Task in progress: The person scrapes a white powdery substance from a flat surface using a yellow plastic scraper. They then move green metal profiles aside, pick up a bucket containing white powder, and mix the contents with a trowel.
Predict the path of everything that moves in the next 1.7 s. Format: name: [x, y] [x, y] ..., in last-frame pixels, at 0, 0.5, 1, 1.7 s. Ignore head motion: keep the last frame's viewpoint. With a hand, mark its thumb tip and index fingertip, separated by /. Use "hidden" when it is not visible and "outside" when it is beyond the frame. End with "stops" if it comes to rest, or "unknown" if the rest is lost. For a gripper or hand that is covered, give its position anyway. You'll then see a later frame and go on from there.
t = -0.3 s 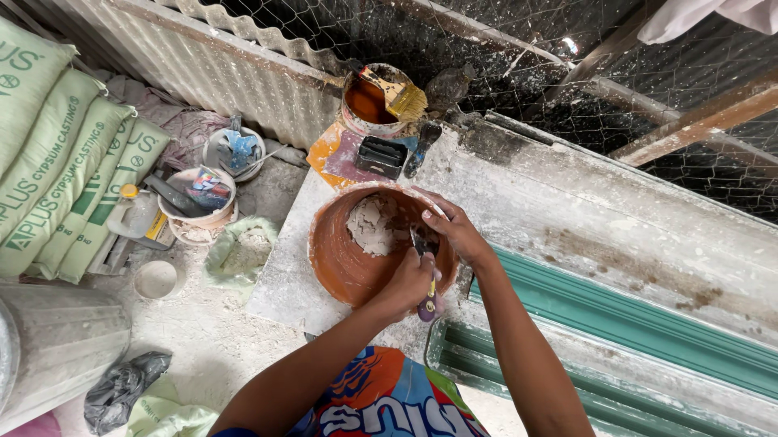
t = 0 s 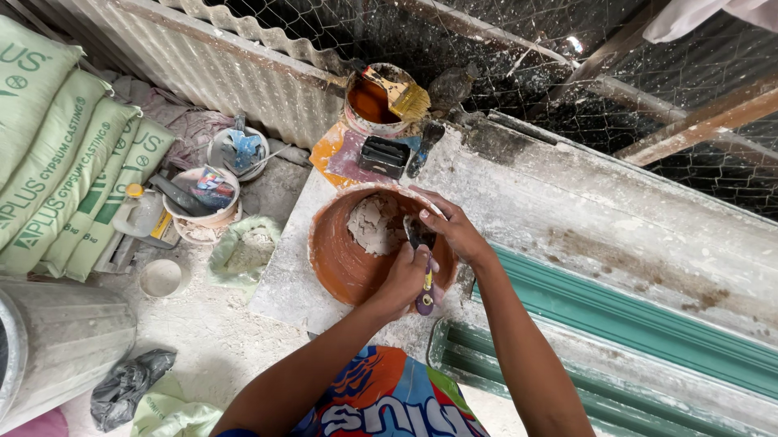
orange plastic bucket: [381, 246] [368, 246] [363, 248] [350, 253]
left hand: [422, 252]/[426, 258] [371, 232]/[372, 231] [341, 232]/[340, 233] [337, 232]/[336, 230]
right hand: [419, 215]/[412, 191] [398, 211]/[392, 189] [386, 212]/[383, 191] [367, 218]/[364, 195]

